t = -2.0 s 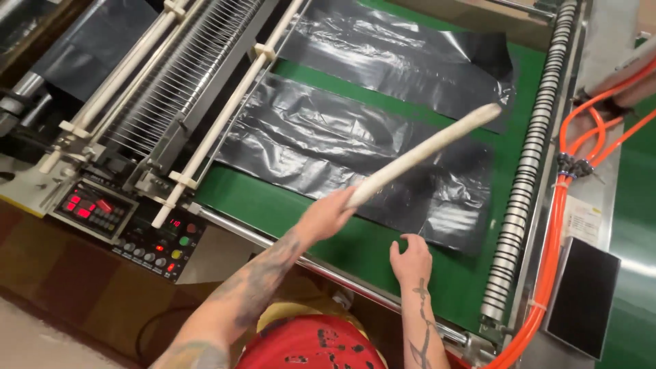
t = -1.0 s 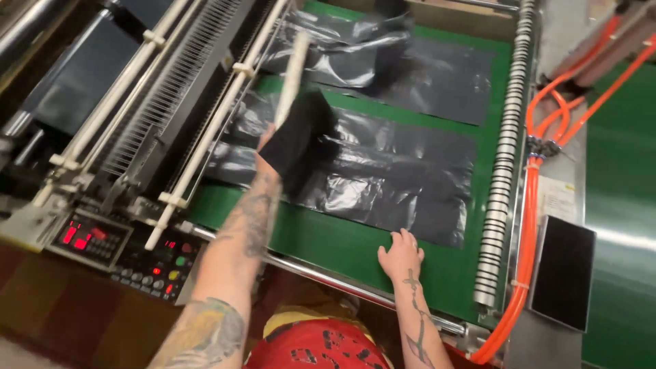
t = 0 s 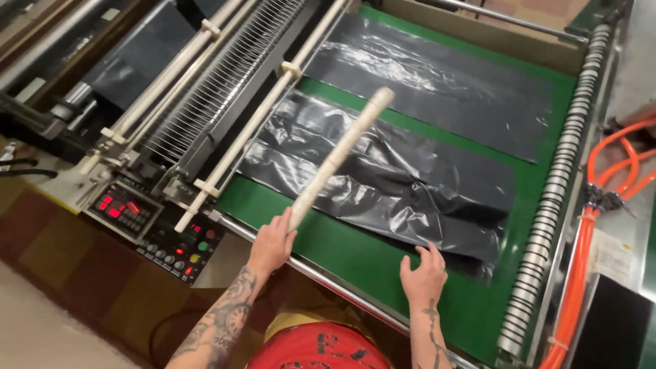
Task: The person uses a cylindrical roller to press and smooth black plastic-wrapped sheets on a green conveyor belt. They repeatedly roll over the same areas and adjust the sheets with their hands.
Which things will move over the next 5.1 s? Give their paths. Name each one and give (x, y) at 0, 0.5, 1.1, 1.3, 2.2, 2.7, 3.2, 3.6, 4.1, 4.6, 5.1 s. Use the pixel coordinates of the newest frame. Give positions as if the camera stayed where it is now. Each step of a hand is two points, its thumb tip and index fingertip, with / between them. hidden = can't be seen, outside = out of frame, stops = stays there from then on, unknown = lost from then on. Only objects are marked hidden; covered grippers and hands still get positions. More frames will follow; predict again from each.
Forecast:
long cream-colored roller stick: (328, 169) (290, 117) (458, 211) (429, 193) (287, 100) (460, 193) (343, 183) (273, 140) (366, 125) (444, 196) (292, 158)
left hand: (295, 231)/(290, 209) (284, 169)/(272, 149) (456, 216)/(450, 202) (386, 230)/(390, 208) (285, 149)/(272, 128) (457, 204)/(450, 183) (307, 236)/(306, 211) (268, 200)/(254, 181) (354, 164)/(349, 151) (415, 223)/(417, 200) (278, 217)/(268, 195)
right hand: (409, 259)/(417, 250) (397, 267)/(412, 256) (399, 269)/(410, 256) (401, 265)/(415, 252) (396, 268)/(408, 257) (399, 275)/(409, 265) (403, 264)/(410, 258) (399, 270)/(410, 262) (401, 270)/(411, 262) (407, 269)/(414, 261) (401, 272)/(415, 260)

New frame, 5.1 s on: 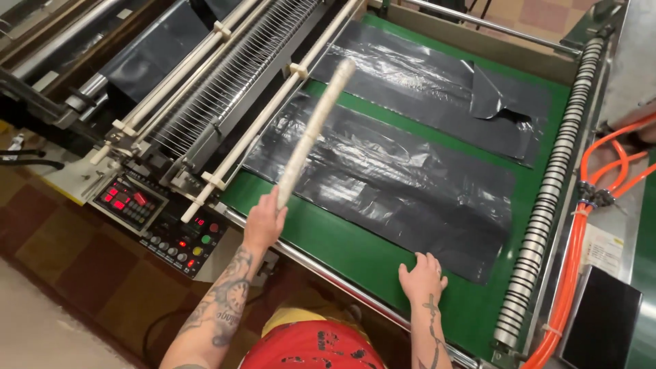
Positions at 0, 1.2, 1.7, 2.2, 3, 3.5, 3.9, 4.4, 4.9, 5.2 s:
long cream-colored roller stick: (301, 152) (424, 174) (294, 140) (302, 119) (392, 179) (278, 136) (312, 110) (453, 184) (325, 169) (292, 148)
left hand: (286, 208)/(276, 187) (378, 215)/(384, 190) (284, 204)/(272, 186) (304, 151)/(296, 138) (343, 224)/(347, 200) (273, 194)/(259, 175) (311, 146)/(306, 133) (446, 187)/(442, 175) (292, 229)/(290, 208) (279, 203)/(267, 184)

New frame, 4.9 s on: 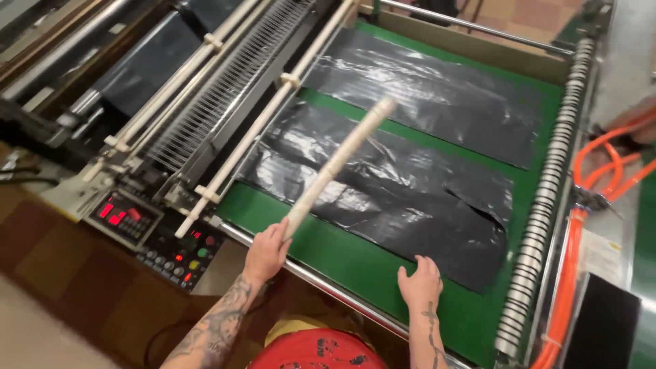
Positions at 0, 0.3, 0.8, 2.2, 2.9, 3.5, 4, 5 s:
long cream-colored roller stick: (323, 179) (289, 158) (314, 170) (388, 164) (307, 129) (444, 197) (405, 211) (340, 123)
left hand: (290, 240)/(288, 219) (277, 215)/(265, 196) (304, 207)/(296, 187) (277, 234)/(277, 234) (271, 235)/(271, 240) (276, 230)/(278, 235) (274, 229)/(273, 237) (278, 227)/(277, 233)
right hand: (403, 269)/(417, 258) (402, 272)/(415, 261) (405, 270)/(412, 263) (355, 212)/(363, 211) (299, 149)/(313, 144) (456, 203)/(431, 207) (366, 262)/(371, 256) (323, 196)/(330, 193)

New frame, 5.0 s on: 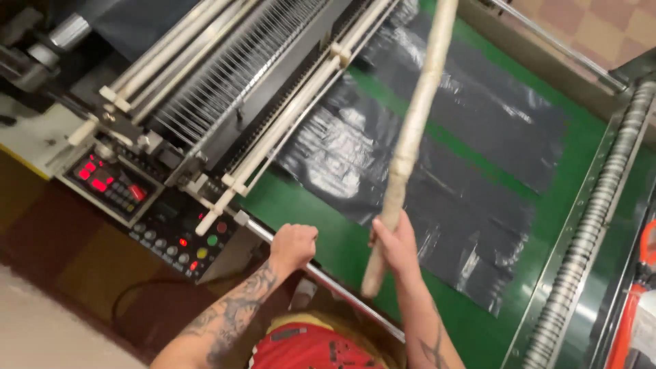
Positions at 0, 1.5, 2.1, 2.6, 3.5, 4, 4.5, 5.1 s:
long cream-colored roller stick: (409, 144) (416, 135) (483, 191) (500, 217) (400, 140) (515, 229) (493, 206) (463, 172)
left hand: (310, 239)/(308, 245) (330, 188)/(331, 176) (342, 198)/(341, 191) (345, 208)/(340, 204) (324, 187)/(323, 175) (350, 218)/(348, 207) (351, 215)/(349, 205) (323, 179)/(321, 168)
right hand: (375, 223)/(381, 218) (375, 270)/(378, 249) (419, 274)/(424, 274) (421, 281)/(432, 270) (360, 244)/(373, 233) (461, 293)/(466, 298) (435, 273)/(449, 259) (415, 263)/(427, 251)

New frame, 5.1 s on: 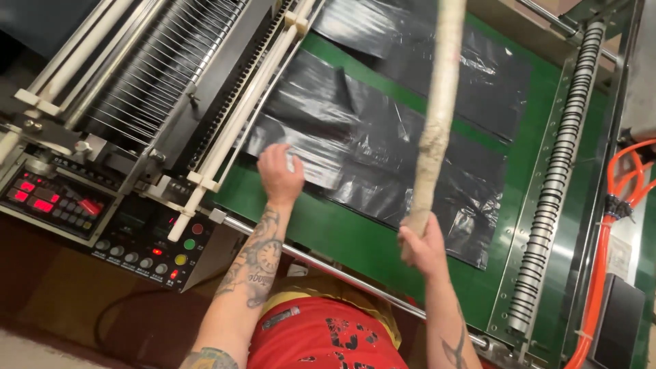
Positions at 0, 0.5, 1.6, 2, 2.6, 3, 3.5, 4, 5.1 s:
long cream-colored roller stick: (437, 128) (472, 166) (366, 115) (446, 150) (472, 157) (411, 113) (393, 115) (502, 183) (374, 109)
left hand: (295, 158)/(291, 147) (323, 186)/(318, 178) (306, 160)/(305, 150) (323, 171)/(315, 168) (327, 187)/(320, 181) (324, 175)/(322, 158) (302, 161)/(300, 152) (324, 186)/(318, 180) (299, 160)/(296, 148)
right hand: (401, 227)/(411, 213) (427, 229)/(437, 227) (353, 216)/(361, 204) (404, 219)/(418, 216) (429, 226)/(440, 215) (387, 216)/(396, 204) (365, 199)/(375, 192) (459, 228)/(455, 230) (356, 206)/(365, 195)

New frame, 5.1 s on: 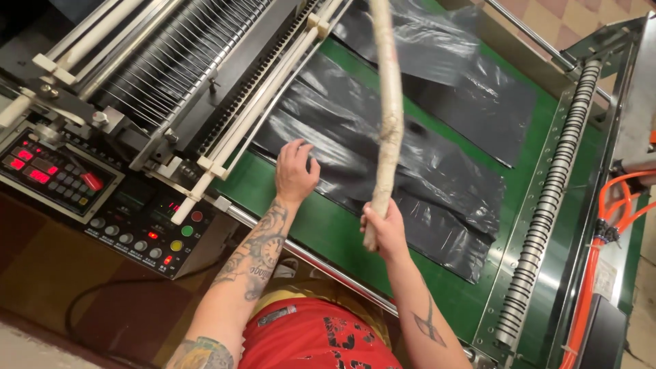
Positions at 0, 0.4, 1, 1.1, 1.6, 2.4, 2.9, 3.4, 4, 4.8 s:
long cream-colored roller stick: (392, 118) (492, 193) (464, 154) (456, 139) (385, 121) (466, 189) (338, 115) (362, 108) (442, 179) (302, 117)
left hand: (313, 160)/(312, 147) (329, 173)/(327, 165) (330, 177)/(327, 168) (328, 172)/(326, 162) (314, 158)/(313, 147) (393, 201)/(388, 182) (348, 148)/(333, 115) (373, 114)/(362, 97) (445, 187)/(439, 183) (305, 166)/(286, 137)
right hand: (364, 210)/(373, 200) (440, 248)/(449, 251) (414, 229)/(425, 220) (403, 223)/(414, 213) (363, 209)/(370, 199) (394, 267)/(405, 264) (411, 252)/(428, 246) (417, 255)/(425, 248) (427, 257)/(439, 249) (414, 283)/(423, 279)

